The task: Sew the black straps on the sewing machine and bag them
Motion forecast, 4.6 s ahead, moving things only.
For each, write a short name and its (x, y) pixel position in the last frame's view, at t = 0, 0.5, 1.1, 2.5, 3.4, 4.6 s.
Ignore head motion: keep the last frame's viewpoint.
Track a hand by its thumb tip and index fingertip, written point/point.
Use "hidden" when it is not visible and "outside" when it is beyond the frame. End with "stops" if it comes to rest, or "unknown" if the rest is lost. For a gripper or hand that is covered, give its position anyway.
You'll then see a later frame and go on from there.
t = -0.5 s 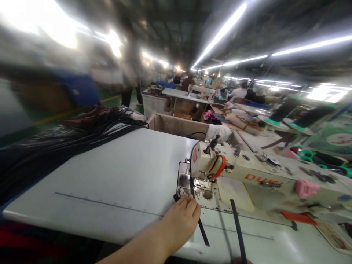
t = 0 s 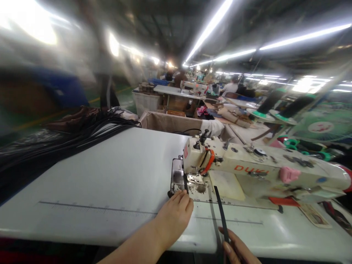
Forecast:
black strap: (186, 183) (186, 180) (181, 175) (182, 134) (170, 148) (129, 198)
black strap: hidden (219, 228) (213, 228) (189, 206) (190, 200) (190, 207)
pink thread snips: hidden (227, 251) (221, 248) (195, 225) (198, 223) (159, 199)
left hand: (186, 206)/(192, 200) (183, 198)/(190, 195) (182, 193)/(187, 190) (186, 166)/(188, 160) (175, 156)/(174, 160) (139, 200)/(138, 197)

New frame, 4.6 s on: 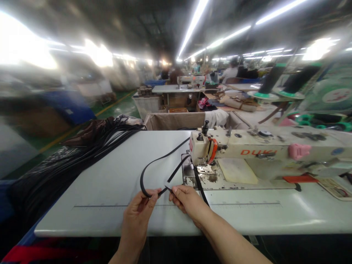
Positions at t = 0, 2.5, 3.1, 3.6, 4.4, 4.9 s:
black strap: (203, 195) (200, 184) (202, 199) (198, 187) (190, 164) (192, 165)
pink thread snips: (173, 191) (200, 208) (213, 209) (217, 206) stops
right hand: (171, 182)/(170, 199) (212, 207)/(200, 188) (212, 205)/(207, 191) (216, 201)/(212, 192) (218, 202)/(212, 192) (219, 203)/(212, 194)

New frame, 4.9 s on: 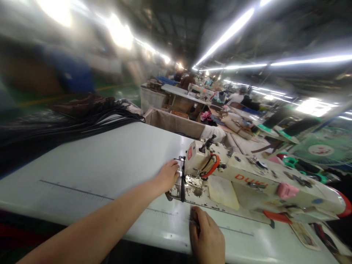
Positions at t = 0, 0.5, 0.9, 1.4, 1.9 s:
black strap: (183, 172) (179, 159) (156, 181) (163, 200) (158, 210)
left hand: (177, 173)/(181, 169) (177, 162)/(179, 161) (163, 177)/(161, 180) (164, 208)/(167, 188) (175, 193)/(181, 180)

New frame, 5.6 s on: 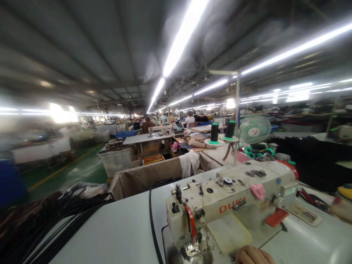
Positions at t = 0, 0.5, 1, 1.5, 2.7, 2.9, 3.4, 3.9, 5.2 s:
pink thread snips: hidden hidden outside outside (270, 253) (278, 247) (284, 247) stops
pale yellow cloth: (230, 233) (230, 233) (230, 233) (230, 233) (230, 233) (230, 233) (226, 234) (229, 237) (255, 263)

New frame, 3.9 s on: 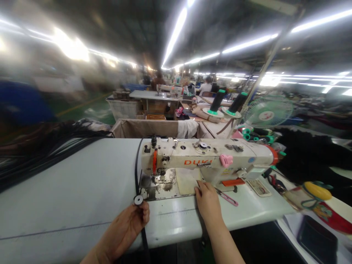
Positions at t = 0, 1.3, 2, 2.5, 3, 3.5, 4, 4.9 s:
pale yellow cloth: (189, 181) (198, 198) (193, 197) (190, 204) (190, 201) (195, 186) (191, 178) (180, 177)
metal bobbin case: (138, 202) (190, 213) (188, 209) (189, 217) (186, 213) (180, 217) (168, 221) (162, 220)
empty silver bobbin: (139, 199) (193, 212) (189, 209) (189, 210) (188, 211) (183, 216) (171, 219) (163, 219)
left hand: (142, 204)/(143, 205) (191, 208)/(197, 219) (186, 206)/(189, 217) (189, 212)/(188, 226) (186, 209)/(188, 225) (184, 213)/(187, 230) (169, 218)/(174, 235) (162, 215)/(167, 234)
right hand: (198, 187)/(196, 181) (206, 211)/(203, 204) (199, 209)/(192, 203) (193, 211)/(192, 212) (195, 205)/(192, 204) (197, 194)/(194, 189) (197, 186)/(199, 173) (180, 198)/(179, 184)

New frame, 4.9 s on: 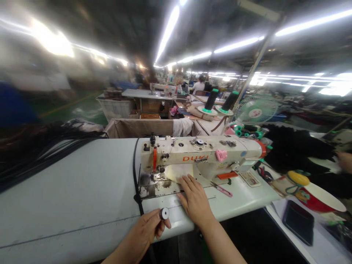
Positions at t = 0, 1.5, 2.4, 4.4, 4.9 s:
metal bobbin case: (163, 214) (147, 213) (138, 208) hidden hidden
empty silver bobbin: (165, 213) (149, 213) (174, 188) hidden hidden
bobbin with black thread: (200, 142) (200, 142) (200, 142) (211, 120) (144, 206)
left hand: (164, 209)/(168, 227) (145, 216)/(151, 202) (134, 205)/(141, 196) unknown
right hand: (179, 193)/(178, 180) (147, 212)/(145, 204) (176, 180)/(169, 182) (206, 123)/(205, 122) (144, 210)/(141, 200)

